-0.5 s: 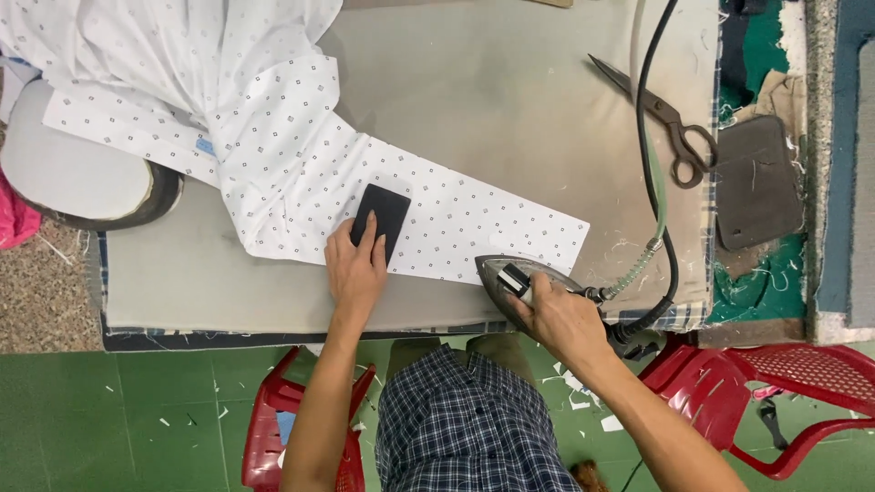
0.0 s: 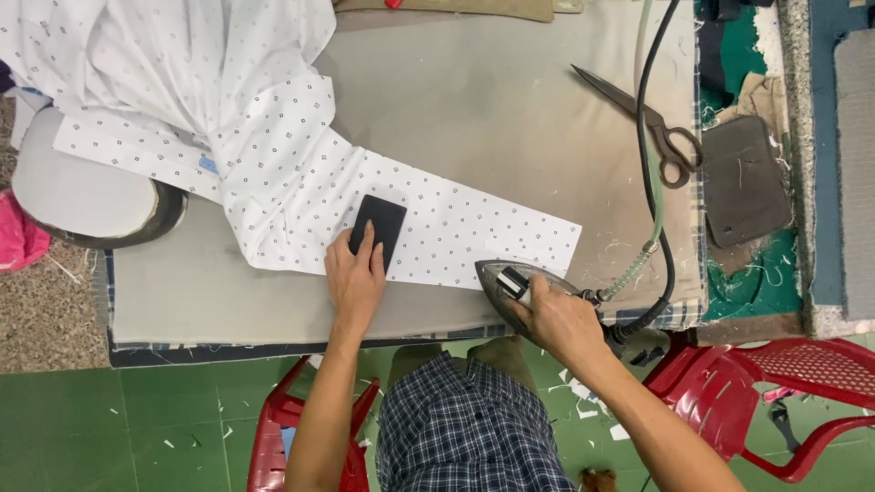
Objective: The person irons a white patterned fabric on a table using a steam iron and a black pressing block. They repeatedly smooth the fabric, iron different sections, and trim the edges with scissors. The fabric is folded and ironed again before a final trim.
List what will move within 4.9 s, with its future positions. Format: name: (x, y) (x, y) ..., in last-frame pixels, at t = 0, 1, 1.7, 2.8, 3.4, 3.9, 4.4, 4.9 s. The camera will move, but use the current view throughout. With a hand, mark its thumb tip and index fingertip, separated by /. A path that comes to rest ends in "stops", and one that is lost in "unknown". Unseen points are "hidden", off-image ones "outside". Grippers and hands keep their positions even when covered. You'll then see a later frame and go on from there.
steam iron: (547, 302) (562, 313) (784, 243) (764, 187) stops
black pressing block: (376, 234) (376, 235) (552, 292) (538, 147) stops
large metal scissors: (648, 118) (648, 118) (648, 118) (646, 124) (608, 366) (554, 368) (562, 323) (560, 310)
left hand: (378, 245)/(372, 226) (404, 259)/(374, 226) (548, 318)/(584, 284) (511, 269)/(489, 240) (516, 301)/(492, 259) (531, 298)/(536, 264) (529, 298)/(544, 283) (531, 298)/(544, 284)
right hand: (512, 308)/(536, 296) (536, 319)/(554, 306) (787, 219)/(809, 224) (662, 173)/(652, 133) (599, 417)/(605, 392) (555, 422)/(525, 412) (555, 361)/(530, 355) (541, 341)/(527, 345)

